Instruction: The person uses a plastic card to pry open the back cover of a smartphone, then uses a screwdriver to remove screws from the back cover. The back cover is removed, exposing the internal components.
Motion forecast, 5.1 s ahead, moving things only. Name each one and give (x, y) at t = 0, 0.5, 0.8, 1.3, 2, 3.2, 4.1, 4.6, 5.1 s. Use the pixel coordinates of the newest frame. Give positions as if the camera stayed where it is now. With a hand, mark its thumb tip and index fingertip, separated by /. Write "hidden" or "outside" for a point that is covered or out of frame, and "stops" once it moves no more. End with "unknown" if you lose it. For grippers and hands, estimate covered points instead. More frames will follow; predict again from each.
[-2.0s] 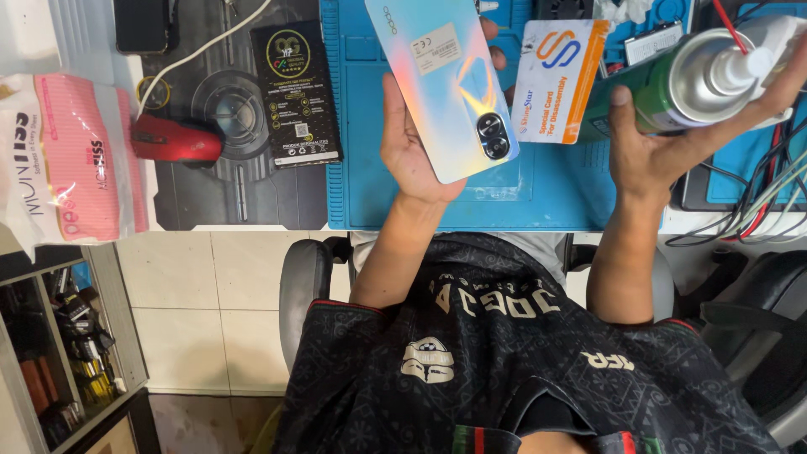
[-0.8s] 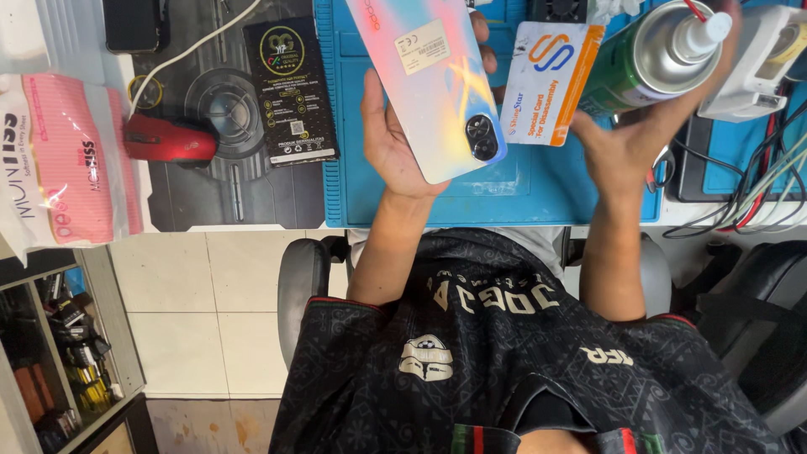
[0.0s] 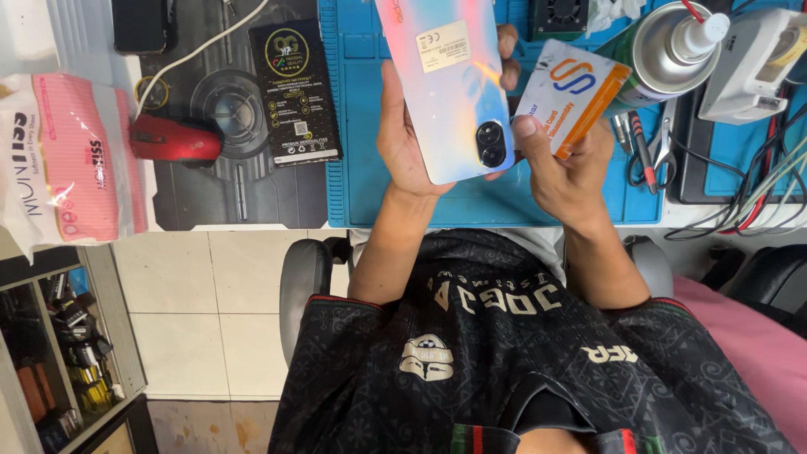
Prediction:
smartphone body: (446, 76) (456, 74) (467, 75) (471, 77) (468, 77) (473, 84) (475, 83) (478, 96) (467, 99)
iridescent phone back cover with gray inside: (446, 76) (456, 74) (467, 75) (471, 77) (468, 77) (473, 84) (475, 83) (478, 96) (467, 99)
white and orange plastic pry card: (571, 96) (575, 106) (588, 94) (607, 85) (590, 96) (577, 124) (571, 131) (574, 144) (576, 143)
left hand: (382, 67)/(476, 30) (390, 68)/(486, 37) (402, 66)/(506, 56) (404, 71)/(512, 57) (403, 73)/(504, 51) (401, 72)/(508, 51) (407, 67)/(509, 52) (414, 82)/(504, 58) (402, 94)/(501, 67)
right hand: (524, 117)/(517, 122) (534, 126)/(525, 126) (542, 111)/(535, 105) (556, 102)/(545, 96) (541, 115)/(537, 110) (538, 144)/(526, 122) (534, 151)/(523, 132) (534, 164)/(523, 143) (532, 165)/(519, 145)

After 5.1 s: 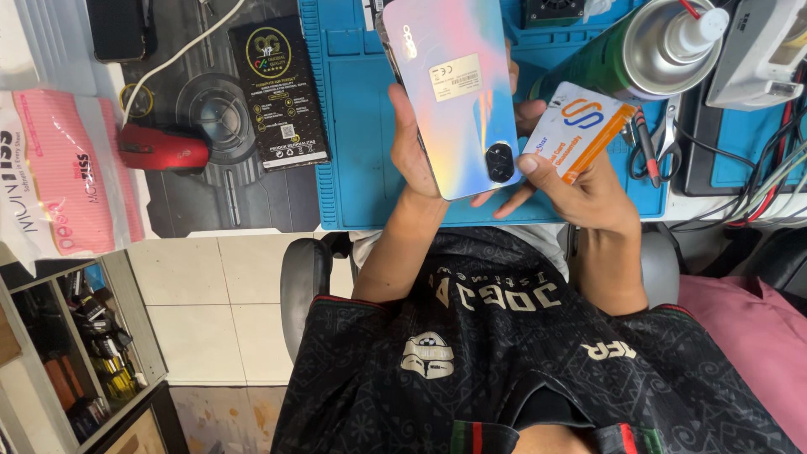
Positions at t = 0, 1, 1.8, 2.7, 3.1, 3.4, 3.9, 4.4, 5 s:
smartphone body: (454, 93) (437, 100) (431, 102) (409, 129) (404, 148) (387, 146) (393, 148) (388, 144) (394, 137)
iridescent phone back cover with gray inside: (454, 93) (437, 100) (431, 102) (409, 129) (404, 148) (387, 146) (393, 148) (388, 144) (394, 137)
white and orange plastic pry card: (576, 130) (573, 124) (579, 127) (570, 83) (542, 50) (518, 35) (522, 35) (517, 33) (538, 45)
green spray can with red straw: (633, 58) (633, 58) (633, 58) (633, 58) (643, 51) (578, 173) (580, 163) (643, 99) (654, 57)
left hand: (386, 91)/(487, 58) (375, 102)/(479, 65) (355, 120)/(457, 58) (341, 192)/(398, 73) (397, 203)/(390, 93) (390, 198)/(373, 92) (393, 203)/(374, 92) (384, 195)/(370, 91) (366, 184)/(384, 87)
right hand: (526, 160)/(512, 138) (523, 154)/(517, 133) (524, 157)/(519, 133) (527, 204)/(534, 150) (581, 88)/(765, 36) (549, 187)/(605, 113) (543, 171)/(587, 102) (597, 121)/(734, 32) (587, 131)/(741, 83)

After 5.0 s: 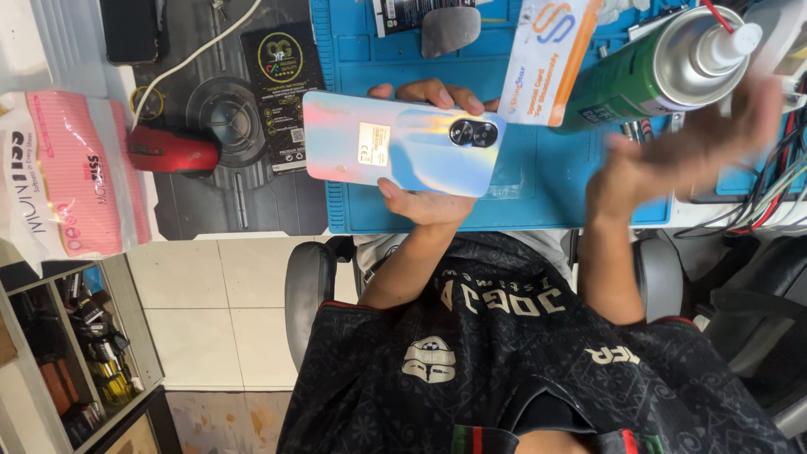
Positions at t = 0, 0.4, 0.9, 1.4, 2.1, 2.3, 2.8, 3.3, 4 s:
smartphone body: (403, 144) (409, 146) (416, 138) (423, 130) (428, 121) (429, 124) (410, 127) (419, 125) (424, 137)
iridescent phone back cover with gray inside: (403, 144) (409, 146) (416, 138) (423, 130) (428, 121) (429, 124) (410, 127) (416, 129) (422, 142)
white and orange plastic pry card: (547, 58) (579, 101) (562, 97) (570, 119) (562, 134) (569, 137) (585, 137) (590, 134) (588, 149)
left hand: (375, 188)/(395, 94) (389, 201)/(412, 93) (401, 189)/(425, 84) (404, 173)/(434, 77) (404, 173)/(454, 73) (402, 173)/(450, 80) (369, 185)/(421, 79) (373, 188)/(432, 82) (403, 202)/(432, 93)
right hand: (592, 142)/(743, 100) (533, 147)/(521, 138) (529, 140)/(524, 141) (530, 149)/(525, 151) (530, 162)/(533, 161) (535, 163)/(528, 156) (531, 168)/(524, 164) (534, 157)/(528, 164) (535, 156)/(528, 169)

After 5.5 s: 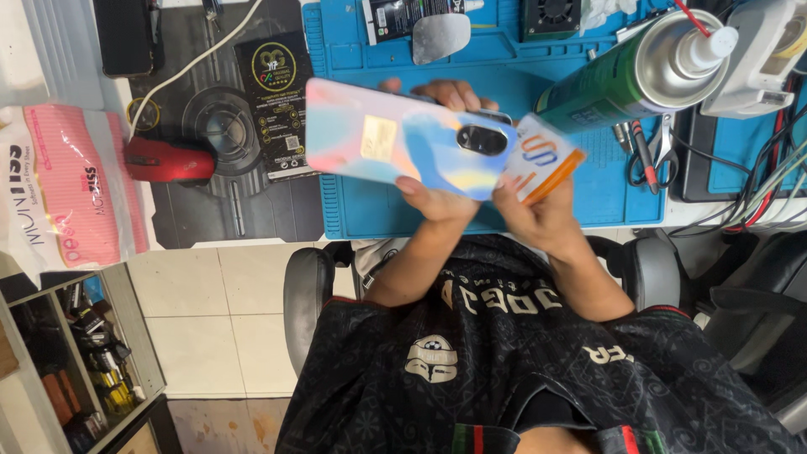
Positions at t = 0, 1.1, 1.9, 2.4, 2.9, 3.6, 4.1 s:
smartphone body: (411, 136) (407, 109) (419, 171) (440, 155) (471, 164) (464, 169) (464, 169)
iridescent phone back cover with gray inside: (411, 139) (406, 110) (419, 173) (446, 153) (470, 164) (473, 146) (473, 120)
white and orange plastic pry card: (540, 159) (554, 126) (495, 33) (495, 51) stops
left hand: (397, 195)/(408, 87) (394, 114)/(430, 66) (421, 179)/(432, 126) (430, 188)/(449, 101) (449, 198)/(476, 133) (448, 148)/(448, 136) (429, 94)/(423, 102)
right hand: (509, 172)/(513, 154) (521, 137)/(510, 123) (501, 60)/(514, 6) (448, 183)/(447, 90) (494, 201)/(496, 152) (514, 151)/(519, 131) (520, 140)/(540, 105)

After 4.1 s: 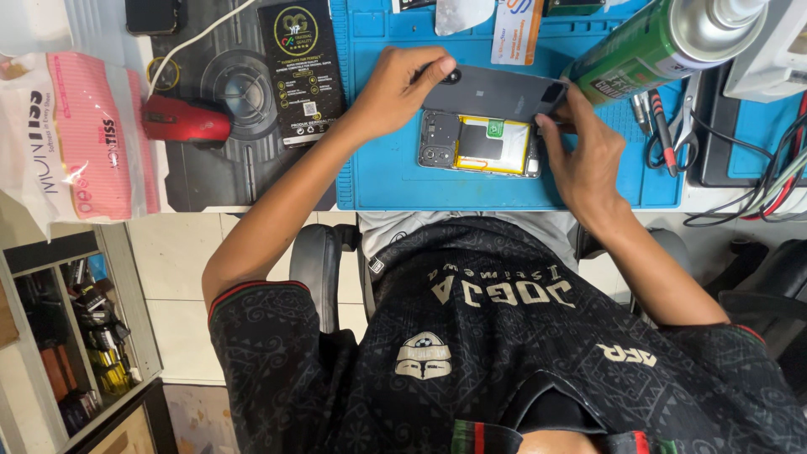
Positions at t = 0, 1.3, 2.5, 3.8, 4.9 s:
iridescent phone back cover with gray inside: (494, 93) (448, 68) (569, 146) (539, 110) (407, 20)
green spray can with red straw: (656, 48) (758, 196) hidden hidden hidden
left hand: (451, 64)/(443, 74) (400, 36)/outside (531, 127)/(537, 89) (505, 98)/(502, 56) outside
right hand: (541, 116)/(564, 78) (780, 238)/outside outside outside outside

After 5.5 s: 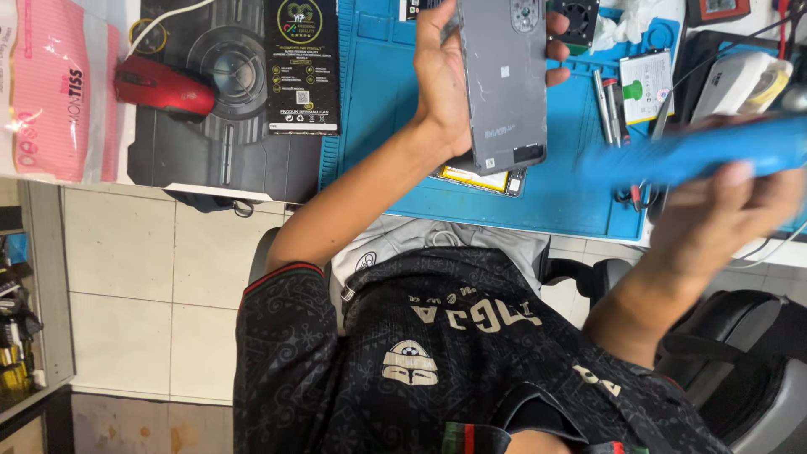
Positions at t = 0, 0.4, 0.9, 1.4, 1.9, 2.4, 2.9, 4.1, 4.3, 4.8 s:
iridescent phone back cover with gray inside: (504, 76) (524, 76) (509, 70) (540, 155) (567, 180) (447, 66) (429, 74) (431, 91) (429, 90) (427, 97)
blue electric screwdriver tool: (700, 151) (583, 162) (600, 149) (685, 86) (669, 88) (563, 172) (530, 201) (536, 199) (539, 199) (533, 202)
left hand: outside/(542, 6) (479, 3)/(572, 18) (523, 124)/(542, 99) (495, 182)/(531, 184) (536, 193)/(571, 187) (470, 97)/(422, 46) (490, 101)/(391, 65) (520, 116)/(483, 62) (516, 116)/(467, 60) (512, 126)/(466, 90)
right hand: (731, 155)/(699, 117) (550, 155)/(579, 130) (560, 134)/(602, 107) (621, 102)/(676, 52) (628, 109)/(672, 68) (542, 189)/(565, 128) (512, 209)/(538, 157) (518, 207)/(550, 155) stops

